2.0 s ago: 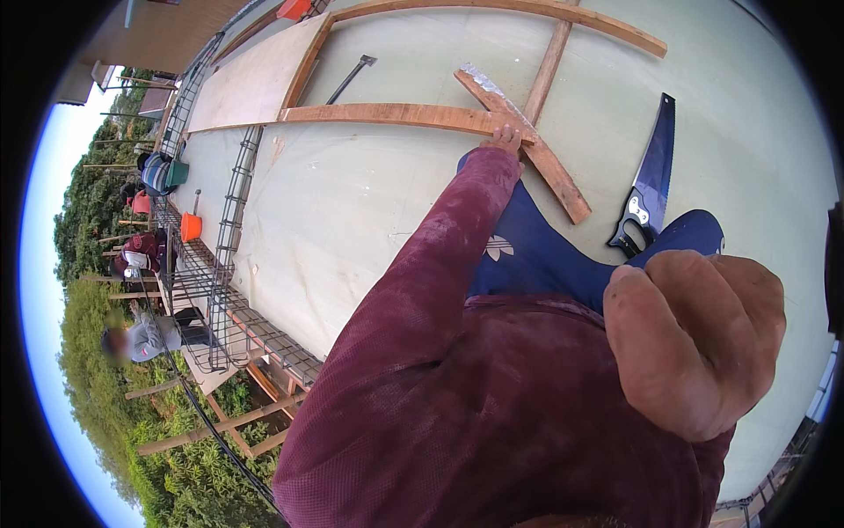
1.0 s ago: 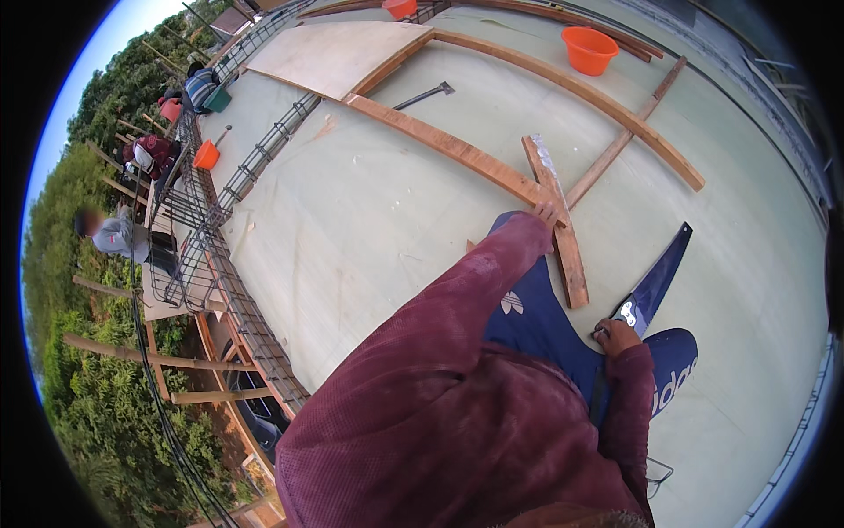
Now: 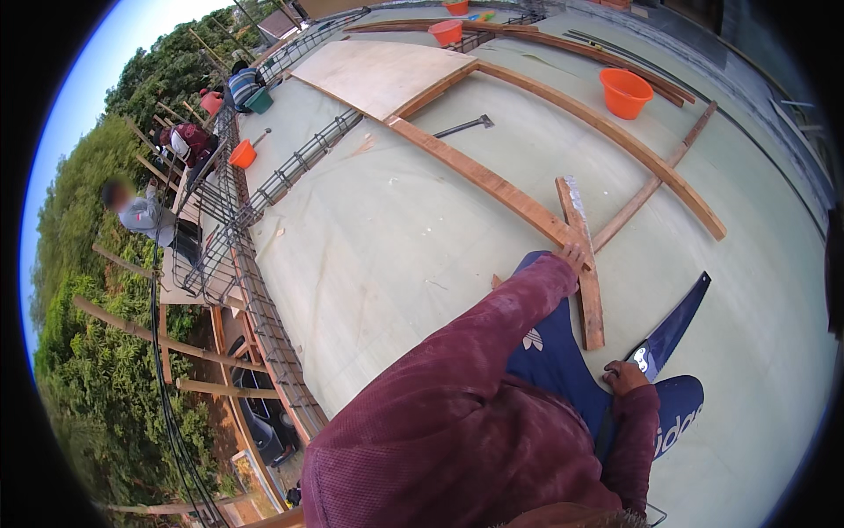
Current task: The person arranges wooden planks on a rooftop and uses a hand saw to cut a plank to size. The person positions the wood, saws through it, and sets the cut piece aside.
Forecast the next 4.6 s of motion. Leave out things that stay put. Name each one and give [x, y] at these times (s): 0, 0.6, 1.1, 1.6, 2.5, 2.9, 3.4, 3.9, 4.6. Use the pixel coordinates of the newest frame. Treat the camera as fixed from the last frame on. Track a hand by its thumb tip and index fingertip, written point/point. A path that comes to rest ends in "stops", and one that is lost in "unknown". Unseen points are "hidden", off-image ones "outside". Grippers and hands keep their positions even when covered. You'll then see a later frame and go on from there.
left hand: [575, 286]/[580, 253] [570, 289]/[581, 254] [562, 285]/[576, 251] [565, 285]/[578, 253] [560, 280]/[570, 255] [569, 284]/[573, 256] [567, 288]/[575, 258] [567, 285]/[573, 250] [553, 267]/[564, 233]
right hand: [606, 375]/[607, 369] [607, 377]/[608, 371] [602, 375]/[603, 368] [607, 376]/[608, 369] [598, 379]/[597, 372] [596, 376]/[595, 370] [597, 376]/[597, 371] [624, 355]/[640, 354] [622, 343]/[643, 338]

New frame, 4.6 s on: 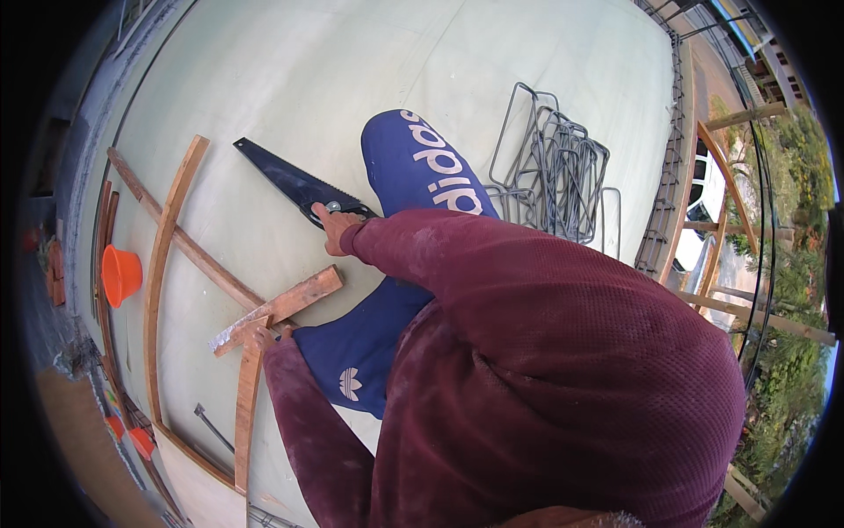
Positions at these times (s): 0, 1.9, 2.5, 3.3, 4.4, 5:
hand saw with dark blue blade: [295, 183] [454, 184] [526, 113] [541, 131] hidden hidden
left hand: [291, 327]/[257, 324] [246, 321]/[232, 322] [251, 309]/[238, 306] [255, 314]/[241, 313] [263, 340]/[248, 342] [263, 350]/[250, 360]
right hand: [330, 240]/[319, 211] [402, 252]/[390, 239] [525, 188]/[522, 174] [533, 190]/[526, 174] [249, 217]/[246, 218] [246, 226]/[239, 235]

